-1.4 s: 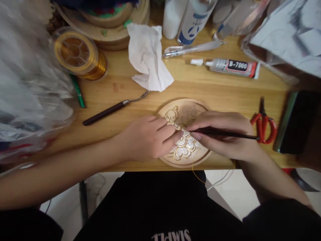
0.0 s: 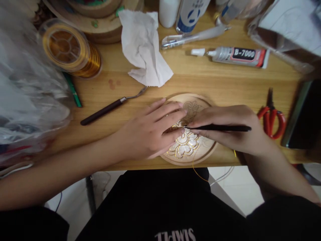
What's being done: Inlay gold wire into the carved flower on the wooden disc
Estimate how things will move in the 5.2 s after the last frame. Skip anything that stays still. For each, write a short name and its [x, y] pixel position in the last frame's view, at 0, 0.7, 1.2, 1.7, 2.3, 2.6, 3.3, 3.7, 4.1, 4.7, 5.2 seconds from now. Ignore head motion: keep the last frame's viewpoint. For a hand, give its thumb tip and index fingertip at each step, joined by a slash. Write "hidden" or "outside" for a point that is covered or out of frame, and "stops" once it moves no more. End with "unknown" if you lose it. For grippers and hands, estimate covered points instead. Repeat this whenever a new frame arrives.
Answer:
black tweezers: [218, 128] [217, 136] [215, 139] [217, 140] [216, 140] [215, 141] [205, 150] [204, 149] [232, 157] [282, 155] [228, 132]
strand of gold wire: [210, 181] [200, 194] [190, 197] [188, 196] [185, 200] [185, 197] [153, 194] [151, 194] [150, 194] [150, 194] [204, 199]
left hand: [176, 140]/[180, 131] [175, 141]/[181, 132] [176, 141]/[181, 132] [175, 140]/[182, 131] [175, 143]/[182, 131] [175, 147]/[182, 132] [174, 153]/[180, 133] [175, 155]/[181, 131] [173, 161]/[181, 131] [190, 165]/[189, 136] [204, 166]/[189, 132]
right hand: [195, 136]/[190, 134] [191, 137]/[186, 136] [190, 137]/[187, 135] [192, 136]/[190, 133] [191, 136]/[189, 132] [189, 135]/[189, 132] [187, 138]/[184, 136] [188, 137]/[185, 135] [206, 140]/[209, 138] [241, 141]/[244, 139] [203, 140]/[195, 139]

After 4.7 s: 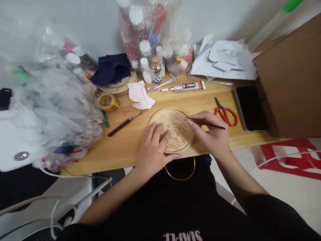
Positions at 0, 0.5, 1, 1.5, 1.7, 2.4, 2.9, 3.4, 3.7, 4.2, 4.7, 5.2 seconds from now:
black tweezers: [205, 123] [180, 119] [175, 117] [176, 116] [177, 115] [178, 118] [179, 122] [180, 124] [180, 124] [180, 127] [182, 129] [182, 130]
strand of gold wire: [181, 180] [190, 173] [197, 163] [198, 161] [198, 161] [198, 163] [198, 164] [195, 172] [194, 174] [195, 175] [195, 176] [180, 174]
left hand: [178, 154]/[171, 132] [187, 152]/[170, 130] [186, 147]/[169, 130] [186, 148]/[170, 129] [187, 148]/[170, 129] [186, 147]/[170, 129] [186, 147]/[170, 129] [186, 148]/[169, 129] [186, 148]/[170, 130] [187, 148]/[169, 130] [185, 147]/[169, 130] [182, 146]/[168, 130]
right hand: [187, 122]/[187, 120] [172, 127]/[168, 128] [169, 125]/[167, 128] [169, 125]/[168, 127] [170, 125]/[168, 126] [170, 128]/[169, 127] stops

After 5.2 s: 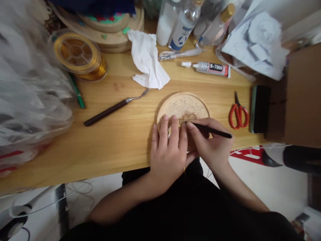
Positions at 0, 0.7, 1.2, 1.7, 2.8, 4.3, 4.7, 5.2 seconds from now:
black tweezers: [208, 129] [205, 133] [228, 136] [203, 132] [206, 131] [206, 127] stops
strand of gold wire: [186, 175] [199, 172] [210, 169] stops
left hand: [202, 149]/[184, 125] [184, 143]/[184, 124] [197, 151]/[185, 125] [201, 150]/[187, 125] [178, 149]/[179, 129] [187, 146]/[183, 128] [187, 146]/[183, 126] [187, 146]/[180, 124]
right hand: [188, 124]/[188, 125] [188, 124]/[187, 127] [212, 128]/[210, 120] [200, 122]/[193, 123] [199, 123]/[192, 120] [201, 117]/[196, 119] [199, 119]/[194, 118] [198, 118]/[195, 118]

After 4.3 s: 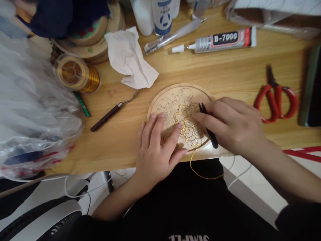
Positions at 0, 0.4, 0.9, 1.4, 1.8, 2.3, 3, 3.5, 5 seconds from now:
black tweezers: [209, 126] [210, 125] [209, 124] [209, 124] [209, 124] [225, 132] [199, 138] [197, 139] [193, 140]
strand of gold wire: [213, 179] [213, 179] [213, 179] [213, 179] [213, 179] [213, 179] [216, 173] [213, 171] [197, 163]
left hand: [185, 148]/[180, 127] [185, 147]/[179, 125] [186, 148]/[174, 123] [185, 148]/[179, 126] [190, 153]/[181, 125] [197, 160]/[181, 125] [197, 158]/[179, 126] [194, 154]/[179, 126] [193, 152]/[179, 126]
right hand: [200, 114]/[196, 115] [198, 116]/[194, 115] [198, 115]/[195, 114] [196, 116]/[195, 114] [196, 117]/[194, 116] [200, 134]/[195, 114] [182, 132]/[180, 116] [181, 133]/[177, 117] [178, 131]/[172, 118]

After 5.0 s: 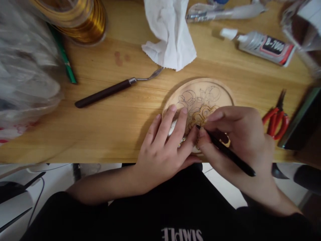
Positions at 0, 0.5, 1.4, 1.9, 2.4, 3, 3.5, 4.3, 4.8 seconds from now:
round wooden disc with flower pattern: [198, 116] [198, 116] [198, 116] [198, 116] [198, 116] [198, 116] [201, 120] [202, 123] [204, 120]
black tweezers: [226, 151] [246, 143] [242, 132] [242, 131] [243, 132] [239, 137] [274, 138] [256, 156] [243, 151]
strand of gold wire: [209, 170] [216, 159] [219, 157] [220, 161] [218, 174] [216, 180] [222, 183] [222, 183] [220, 180]
left hand: [204, 158]/[196, 127] [204, 161]/[197, 126] [205, 161]/[197, 127] [204, 162]/[197, 127] [203, 160]/[197, 127] [202, 159]/[197, 127] [202, 161]/[199, 125] [185, 155]/[200, 129] [183, 155]/[197, 127]
right hand: [198, 134]/[205, 120] [208, 136]/[223, 115] [217, 136]/[215, 134] [213, 134]/[214, 134] [213, 135]/[216, 136] [213, 137]/[219, 133] [246, 126]/[251, 120] [229, 146]/[239, 134] [219, 143]/[219, 134]

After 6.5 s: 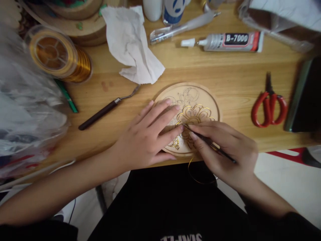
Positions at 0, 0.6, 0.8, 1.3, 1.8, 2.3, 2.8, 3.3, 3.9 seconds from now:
black tweezers: [211, 143] [265, 144] [247, 143] [216, 132] [212, 135] [212, 136] [210, 135] [210, 137] [215, 135]
strand of gold wire: [202, 183] [232, 193] [232, 193] [215, 168] [204, 178] [202, 182] [203, 179] [203, 177] [204, 182]
left hand: [176, 156]/[181, 129] [187, 153]/[186, 128] [192, 152]/[187, 127] [194, 152]/[184, 126] [196, 153]/[184, 126] stops
right hand: [193, 137]/[189, 131] [232, 133]/[238, 125] [219, 137]/[219, 129] [199, 132]/[190, 126] [192, 132]/[187, 130] [193, 133]/[185, 130] [190, 133]/[185, 130] [191, 134]/[183, 130] [193, 133]/[188, 129]

